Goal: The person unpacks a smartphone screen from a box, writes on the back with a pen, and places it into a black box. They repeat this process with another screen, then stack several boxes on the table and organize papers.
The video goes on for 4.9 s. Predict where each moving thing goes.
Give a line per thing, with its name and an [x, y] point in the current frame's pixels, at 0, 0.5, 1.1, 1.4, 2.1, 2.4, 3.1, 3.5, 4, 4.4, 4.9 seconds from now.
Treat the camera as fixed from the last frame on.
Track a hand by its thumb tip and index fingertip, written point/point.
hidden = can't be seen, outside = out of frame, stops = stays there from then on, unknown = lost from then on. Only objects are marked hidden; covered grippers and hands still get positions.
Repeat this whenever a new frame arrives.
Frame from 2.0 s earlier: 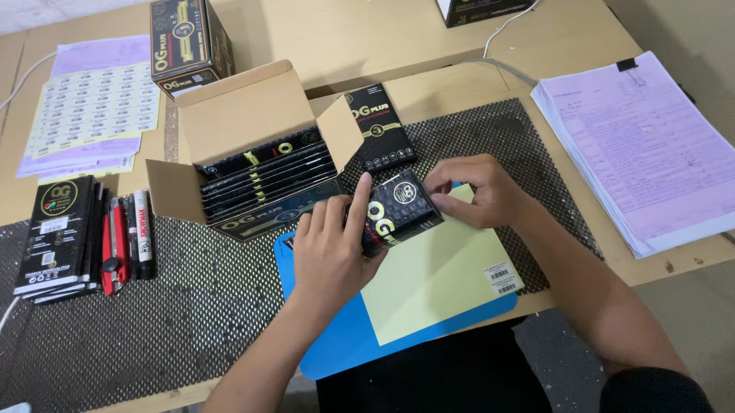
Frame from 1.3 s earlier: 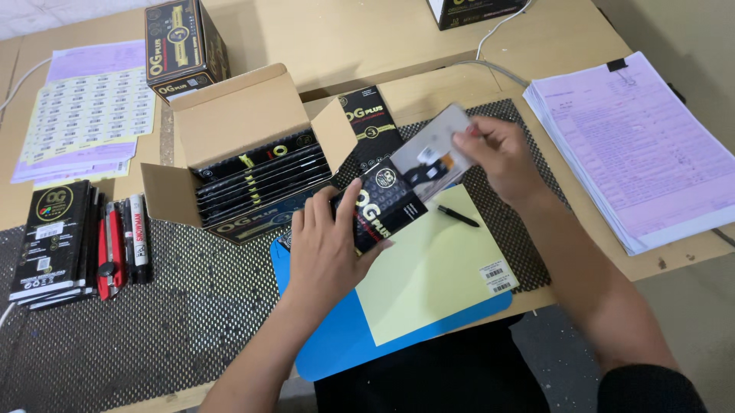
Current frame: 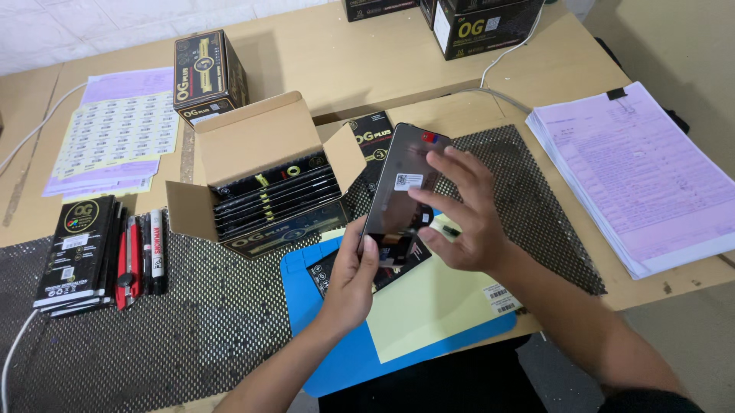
phone screen with orange flex cable: [402, 195] [360, 172] [384, 173] [405, 161] [402, 167] [397, 171] [470, 109] [468, 113] [461, 122] [468, 122] [458, 123]
left hand: [365, 241]/[382, 212] [375, 243]/[350, 199] [404, 268]/[379, 211] [402, 262]/[416, 237] [391, 260]/[388, 294] [406, 258]/[412, 252] [411, 269]/[407, 237] [423, 289]/[418, 271] [428, 316]/[427, 296] [425, 318]/[426, 296] [424, 321]/[422, 297]
right hand: [420, 232]/[409, 194] [432, 337]/[425, 301] [418, 236]/[410, 196] [430, 223]/[422, 188] [429, 227]/[422, 190] [422, 230]/[414, 192] [473, 172]/[477, 142] [478, 162]/[482, 132] [476, 163]/[478, 133] [479, 163]/[487, 131] [472, 165]/[479, 133]

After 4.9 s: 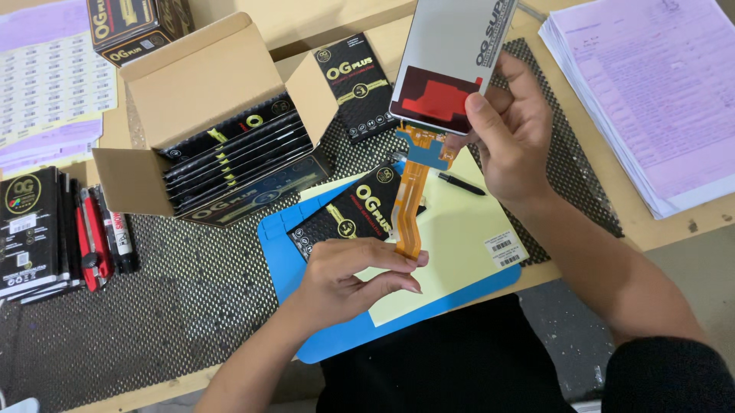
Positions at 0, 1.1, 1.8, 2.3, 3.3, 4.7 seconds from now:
phone screen with orange flex cable: [452, 39] [411, 56] [378, 179] [399, 165] [393, 140] [350, 115]
left hand: [418, 294]/[414, 268] [420, 262]/[425, 258] [391, 249]/[399, 247] [383, 232]/[399, 219] [374, 212]/[362, 168] [334, 197]/[280, 160]
right hand: [472, 97]/[482, 52] [434, 136]/[430, 92] [417, 226]/[373, 208] [409, 231]/[387, 206] [427, 118]/[428, 111] [440, 198]/[443, 195]

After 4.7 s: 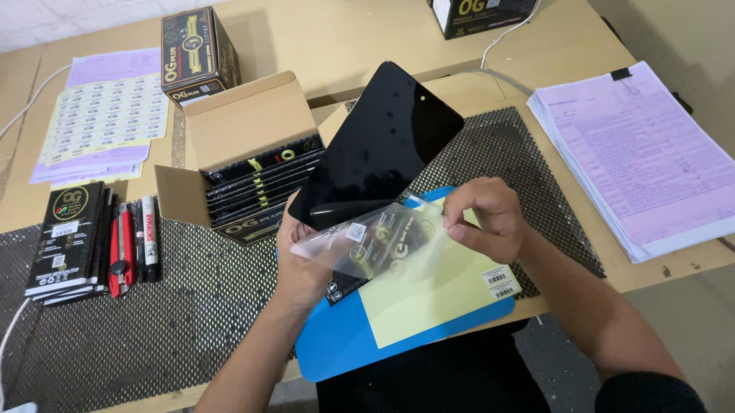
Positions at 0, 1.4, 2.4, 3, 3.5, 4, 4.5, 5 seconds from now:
phone screen with orange flex cable: [374, 155] [398, 186] [405, 228] [391, 174] [396, 162] [408, 177] [423, 205] [428, 239]
left hand: [355, 220]/[314, 186] [373, 231]/[363, 180] [346, 213]/[372, 214] [330, 208]/[350, 183] [347, 214]/[358, 180] [352, 222]/[367, 188] [348, 215]/[373, 193] [378, 249]/[428, 255]
right hand: [444, 226]/[447, 225] [470, 155]/[476, 156] [481, 162]/[489, 169] [519, 110]/[511, 117] [395, 256]/[367, 224] [465, 148]/[446, 111] [458, 172]/[459, 152] [440, 200]/[439, 186]

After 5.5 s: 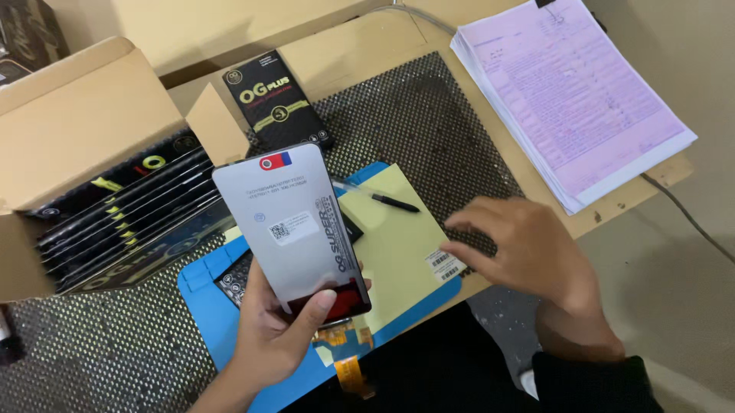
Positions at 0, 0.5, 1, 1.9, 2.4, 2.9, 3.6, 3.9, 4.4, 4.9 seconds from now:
phone screen with orange flex cable: [294, 235] [300, 251] [287, 242] [308, 229] [302, 221] [317, 230] [288, 254] [262, 249] [269, 236] [255, 255]
black and clear pen: [377, 196] [377, 196] [377, 196] [377, 196] [377, 196] [377, 196] [377, 196] [377, 196] [412, 150] [390, 229]
white barcode sticker: [440, 259] [440, 259] [438, 258] [435, 263] [408, 280] [310, 250] [288, 256] [263, 250] [271, 237] [255, 255]
left hand: [325, 296]/[296, 236] [331, 300]/[304, 251] [319, 294]/[290, 248] [327, 276]/[309, 220] [319, 265]/[298, 207] [333, 272]/[318, 222] [262, 248]/[301, 226] [258, 243]/[267, 227] [247, 240]/[259, 211] [250, 235]/[256, 230]
right hand: [440, 250]/[450, 230] [441, 264]/[445, 247] [440, 262]/[448, 251] [443, 268]/[443, 252] [427, 276]/[427, 266] [332, 243]/[336, 234] [342, 217]/[340, 195] [367, 214]/[373, 184] [371, 180]/[390, 164] [331, 277]/[352, 259]

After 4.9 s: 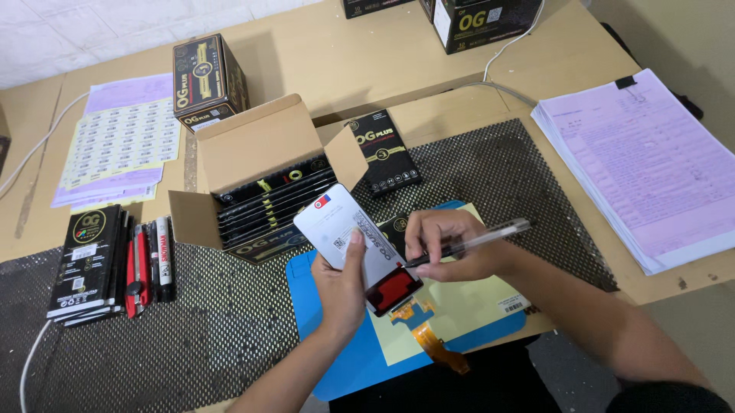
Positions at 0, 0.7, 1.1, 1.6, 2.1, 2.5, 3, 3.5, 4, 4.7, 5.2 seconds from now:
black OG Plus screen sleeve: [379, 247] [379, 247] [379, 247] [379, 247] [379, 247] [379, 247] [379, 247] [379, 247] [379, 247] [368, 242] [360, 239]
phone screen with orange flex cable: [358, 249] [374, 242] [373, 242] [374, 243] [375, 243] [376, 244] [375, 244] [381, 247] [437, 240] [464, 146] [453, 164]
black and clear pen: [469, 243] [462, 248] [457, 250] [457, 247] [457, 248] [458, 250] [459, 257] [453, 194] [454, 202] [456, 216] [456, 216]
white barcode sticker: [361, 248] [380, 244] [381, 246] [382, 245] [382, 243] [381, 244] [381, 244] [386, 247] [439, 240] [465, 151] [445, 172]
left hand: [359, 233]/[362, 232] [382, 254]/[374, 228] [379, 255]/[370, 227] [380, 254]/[369, 227] [381, 253]/[373, 226] [377, 253]/[371, 225] [378, 255]/[371, 226] [384, 243]/[378, 228] [394, 259]/[396, 224] [408, 256]/[361, 203] [403, 254]/[359, 203]
right hand: [415, 274]/[434, 263] [401, 231]/[426, 244] [397, 229]/[418, 244] [400, 226]/[421, 242] [402, 227]/[424, 244] [404, 230]/[427, 246] [401, 230]/[422, 249] [450, 200]/[466, 178] [452, 193]/[437, 165] [522, 140]/[535, 115] [500, 154]/[512, 131]

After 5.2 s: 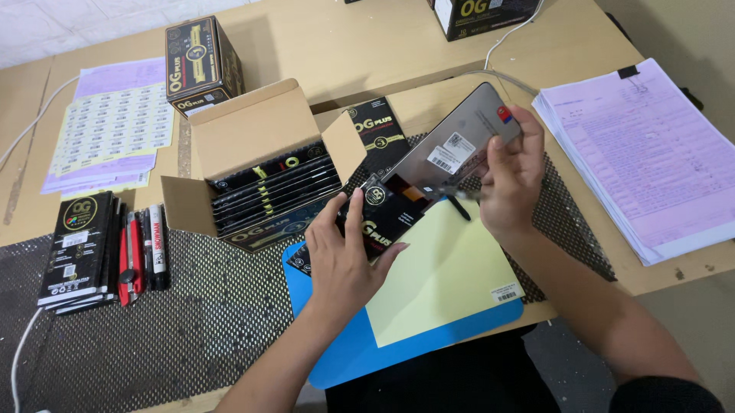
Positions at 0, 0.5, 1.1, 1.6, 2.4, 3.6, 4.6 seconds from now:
black OG Plus screen sleeve: [358, 227] [354, 222] [294, 225] [268, 199] [282, 202] [282, 212] [282, 212]
black OG Plus screen sleeve: [379, 138] [379, 138] [379, 138] [379, 138] [385, 139] [384, 237] [373, 245]
left hand: [402, 243]/[357, 191] [398, 240]/[352, 185] [271, 243]/[235, 247] [287, 190]/[289, 174] [315, 197]/[293, 174] [394, 268]/[373, 193] [404, 268]/[401, 216]
right hand: [501, 143]/[513, 119] [406, 213]/[401, 186] [428, 175]/[425, 156] [401, 179]/[407, 163] [411, 167]/[418, 143] [442, 205]/[430, 210] [522, 112]/[510, 136]

